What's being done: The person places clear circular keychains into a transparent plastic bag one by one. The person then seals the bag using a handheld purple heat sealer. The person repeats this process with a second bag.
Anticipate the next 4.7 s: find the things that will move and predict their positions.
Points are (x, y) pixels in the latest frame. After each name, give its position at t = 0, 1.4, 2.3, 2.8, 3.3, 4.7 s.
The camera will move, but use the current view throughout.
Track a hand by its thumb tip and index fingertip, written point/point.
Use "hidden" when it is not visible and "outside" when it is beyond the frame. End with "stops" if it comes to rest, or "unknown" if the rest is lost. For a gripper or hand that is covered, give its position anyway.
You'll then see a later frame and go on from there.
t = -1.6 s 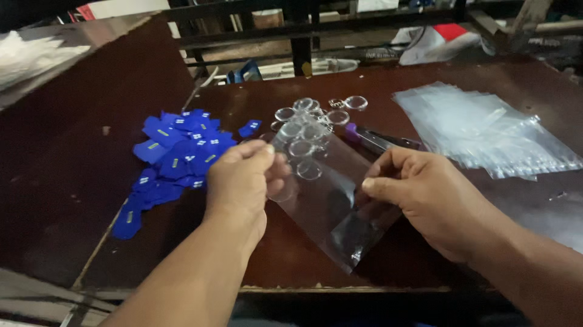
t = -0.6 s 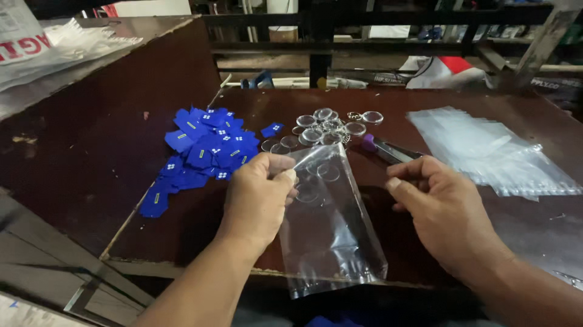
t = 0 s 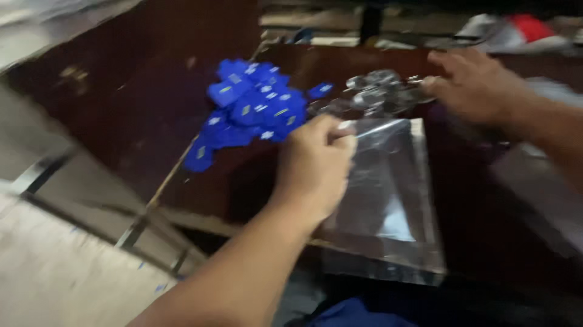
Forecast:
transparent plastic bag: (384, 202) (383, 196) (389, 151) (381, 175) (385, 181) (403, 187)
clear circular keychain: hidden (500, 79) (504, 117) (484, 143) (467, 130) (474, 76)
left hand: (346, 137)/(352, 146) (350, 134)/(358, 138) (350, 117)/(356, 97) (350, 124)/(359, 121) (357, 132)/(378, 119) (379, 127)/(383, 135)
right hand: (426, 82)/(432, 55) (504, 72)/(491, 83) (497, 115)/(503, 92) (486, 128)/(479, 122) (489, 130)/(488, 111) (480, 77)/(475, 79)

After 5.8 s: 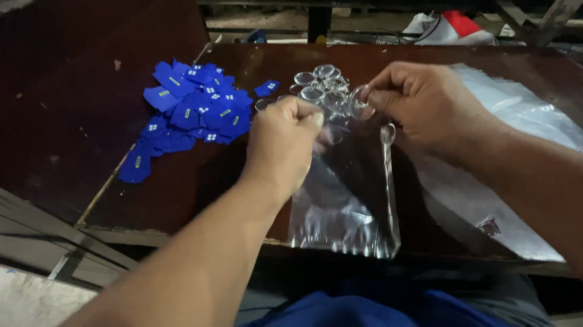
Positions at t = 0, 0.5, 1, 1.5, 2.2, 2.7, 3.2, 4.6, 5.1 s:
transparent plastic bag: (346, 185) (359, 176) (352, 167) (352, 171) (354, 169) (343, 174) (348, 173) (342, 182) (343, 180)
clear circular keychain: (363, 104) (364, 96) (367, 158) (367, 158) (375, 148) (406, 123) (408, 113) (357, 111) (375, 156)
left hand: (318, 117)/(324, 123) (330, 113)/(331, 121) (319, 114)/(324, 119) (317, 120)/(322, 119) (314, 119)/(320, 119) (317, 118)/(322, 116) (322, 120)/(326, 123) stops
right hand: (365, 95)/(362, 105) (374, 88)/(363, 92) (405, 85)/(394, 80) (360, 167)/(354, 132) (382, 153)/(378, 123) (409, 115)/(408, 117) (414, 111)/(413, 115) (358, 104)/(357, 110) (363, 105)/(354, 104)

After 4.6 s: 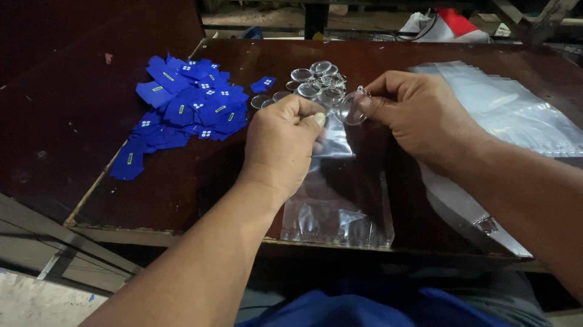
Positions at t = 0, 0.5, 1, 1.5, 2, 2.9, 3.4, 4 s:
transparent plastic bag: (339, 180) (340, 178) (340, 175) (341, 171) (343, 171) (339, 159) (342, 152) (343, 162)
clear circular keychain: (354, 108) (373, 154) (373, 154) (393, 146) (425, 115) (431, 109) hidden hidden
left hand: (322, 118)/(327, 118) (322, 121)/(327, 123) (315, 122)/(322, 119) (315, 117)/(323, 118) (318, 119)/(324, 116) (301, 109)/(309, 105) (296, 108)/(301, 100) (304, 115)/(311, 109)
right hand: (356, 101)/(355, 107) (361, 102)/(352, 101) (369, 170)/(351, 137) (396, 151)/(374, 126) (422, 113)/(412, 100) (422, 118)/(415, 88) (377, 106)/(358, 135) (359, 137)/(357, 162)

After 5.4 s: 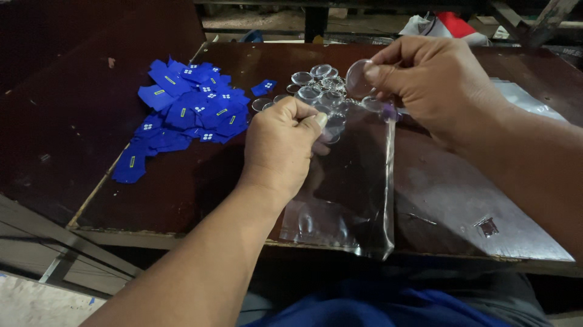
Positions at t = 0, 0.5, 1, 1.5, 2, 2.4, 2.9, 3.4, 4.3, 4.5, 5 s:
transparent plastic bag: (343, 180) (339, 176) (338, 177) (339, 178) (339, 178) (339, 175) (343, 178) (351, 167) (342, 182) stops
clear circular keychain: (363, 79) (357, 101) (357, 106) (355, 114) (361, 125) (386, 111) (379, 135) (390, 122) (393, 112) (384, 121) (350, 120)
left hand: (323, 117)/(324, 126) (323, 109)/(322, 131) (322, 111)/(321, 130) (322, 112)/(321, 127) (318, 111)/(316, 123) (313, 110)/(315, 121) (308, 118)/(315, 119) (312, 110)/(312, 116) (318, 122)/(322, 122) (324, 121)/(328, 124) (322, 121)/(321, 124)
right hand: (364, 69)/(365, 76) (360, 93)/(358, 100) (360, 93)/(358, 103) (359, 99)/(358, 112) (360, 108)/(353, 109) (396, 94)/(388, 110) (390, 130)/(384, 119) (396, 113)/(397, 122) (397, 123)/(398, 119) (393, 117)/(386, 119) (356, 115)/(355, 123)

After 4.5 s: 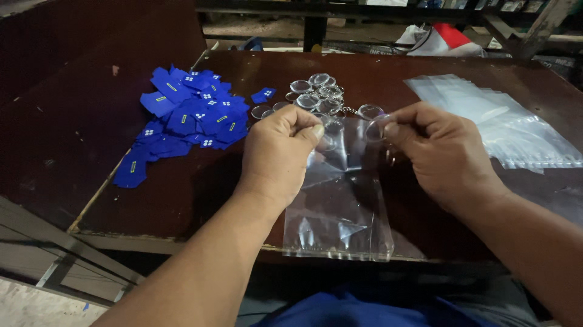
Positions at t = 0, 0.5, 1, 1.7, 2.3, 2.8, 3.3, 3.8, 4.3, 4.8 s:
clear circular keychain: (380, 130) (347, 129) (362, 123) (380, 159) (389, 164) (393, 145) (399, 124) (415, 71) (380, 104) (363, 102)
right hand: (389, 127)/(382, 128) (352, 124)/(351, 132) (370, 118)/(362, 124) (377, 114)/(361, 116) (392, 145)/(380, 133) (385, 161)/(395, 154) (400, 135)/(389, 118) (415, 71)/(407, 69) (378, 95)/(375, 77) (363, 96)/(361, 95)

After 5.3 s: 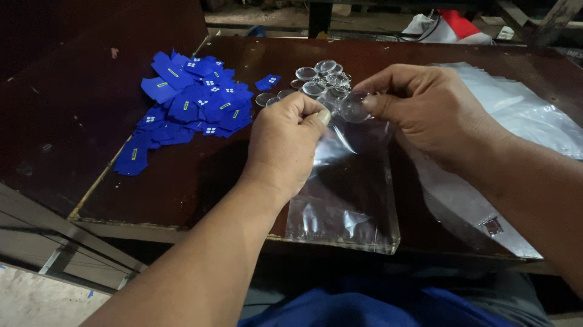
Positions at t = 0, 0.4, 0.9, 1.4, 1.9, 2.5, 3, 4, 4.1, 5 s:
transparent plastic bag: (344, 178) (340, 177) (343, 176) (339, 176) (338, 162) (343, 163) (344, 161) (343, 166) (342, 167) (349, 169)
clear circular keychain: (357, 106) (349, 116) (378, 109) (370, 130) hidden hidden hidden hidden hidden hidden
left hand: (327, 115)/(329, 123) (327, 114)/(329, 122) (325, 116)/(325, 121) (320, 113)/(321, 123) (303, 103)/(306, 105) (305, 104)/(308, 107) (304, 104)/(307, 108) (305, 109)/(308, 112) (305, 109)/(308, 111) (311, 116)/(315, 114)
right hand: (359, 104)/(350, 94) (359, 109)/(346, 102) (384, 77)/(372, 73) (364, 129)/(358, 119) (367, 139)/(363, 128) (375, 137)/(376, 131) (386, 125)/(377, 124) (380, 150)/(371, 133) (375, 155)/(369, 136) (373, 159)/(366, 137)

